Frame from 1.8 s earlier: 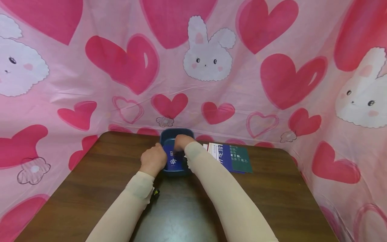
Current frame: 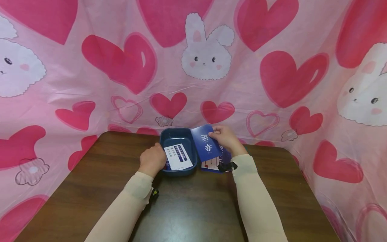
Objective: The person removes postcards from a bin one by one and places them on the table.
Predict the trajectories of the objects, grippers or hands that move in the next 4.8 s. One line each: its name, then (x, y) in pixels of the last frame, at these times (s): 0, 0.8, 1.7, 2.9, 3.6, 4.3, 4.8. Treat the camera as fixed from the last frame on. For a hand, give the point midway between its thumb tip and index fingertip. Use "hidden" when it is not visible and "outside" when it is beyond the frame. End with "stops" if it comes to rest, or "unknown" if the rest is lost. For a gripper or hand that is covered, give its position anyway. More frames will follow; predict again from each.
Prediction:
blue postcard with two large white characters: (206, 143) (239, 147) (244, 151) (242, 157) stops
right hand: (208, 133) (243, 140) (250, 146) (251, 155) (217, 140) (175, 142) (176, 149)

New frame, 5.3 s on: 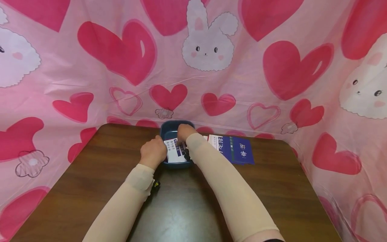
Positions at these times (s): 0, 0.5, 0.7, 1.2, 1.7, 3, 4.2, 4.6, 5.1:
white postcard with navy text bars: (177, 150) (177, 145) (178, 142) (202, 133) (230, 138) (245, 149) stops
right hand: (178, 143) (178, 135) (179, 134) (204, 126) (234, 132) (250, 147) (245, 140) (216, 131) (177, 134)

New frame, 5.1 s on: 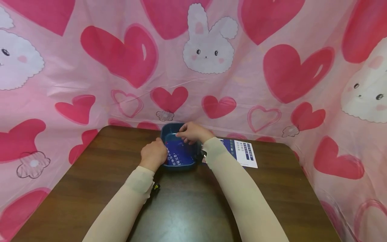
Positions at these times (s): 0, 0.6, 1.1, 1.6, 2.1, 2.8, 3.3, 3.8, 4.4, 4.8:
blue postcard with two lines of white text: (178, 153) (177, 153) (177, 151) (191, 138) (223, 140) (251, 146) (249, 150) stops
right hand: (177, 136) (178, 148) (179, 143) (193, 131) (227, 133) (256, 140) (254, 147) stops

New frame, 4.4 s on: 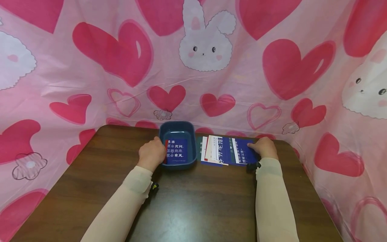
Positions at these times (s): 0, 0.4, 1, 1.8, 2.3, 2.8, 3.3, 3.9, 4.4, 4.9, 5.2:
blue postcard with four lines of white text: (177, 151) (177, 151) (177, 151) (176, 151) (175, 151) (174, 150) (179, 143) (212, 141) (242, 142) (253, 146) (251, 151)
right hand: (253, 149) (254, 148) (215, 134) (174, 137) (174, 147) (175, 144) (181, 134) (218, 132) (245, 133) (258, 137) (254, 142)

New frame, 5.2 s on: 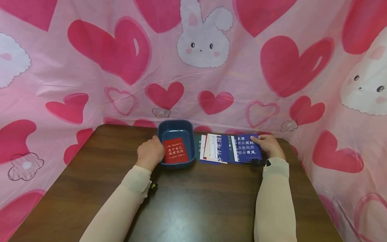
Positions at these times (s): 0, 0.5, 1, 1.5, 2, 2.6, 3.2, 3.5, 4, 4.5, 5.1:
blue postcard with four lines of white text: (249, 149) (246, 150) (246, 150) (233, 148) stops
red Love Life postcard: (175, 151) (175, 151) (175, 151) (175, 151) (175, 151) (175, 151) (175, 151) (174, 151) (174, 151) (179, 141) (216, 135)
right hand: (253, 140) (253, 146) (255, 144) (253, 140) (216, 133) (176, 137) (173, 142) (172, 145) (174, 143) (179, 130) (222, 126)

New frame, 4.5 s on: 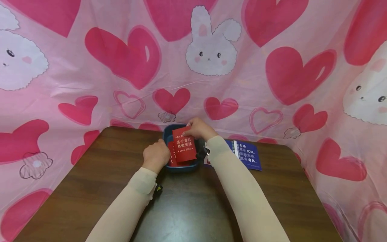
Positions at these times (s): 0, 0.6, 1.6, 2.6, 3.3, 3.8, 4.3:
red Love Life postcard: (184, 145) (221, 140) (256, 152) (249, 156) stops
right hand: (184, 134) (226, 131) (263, 143) (255, 150) (254, 147) (229, 135) (187, 134)

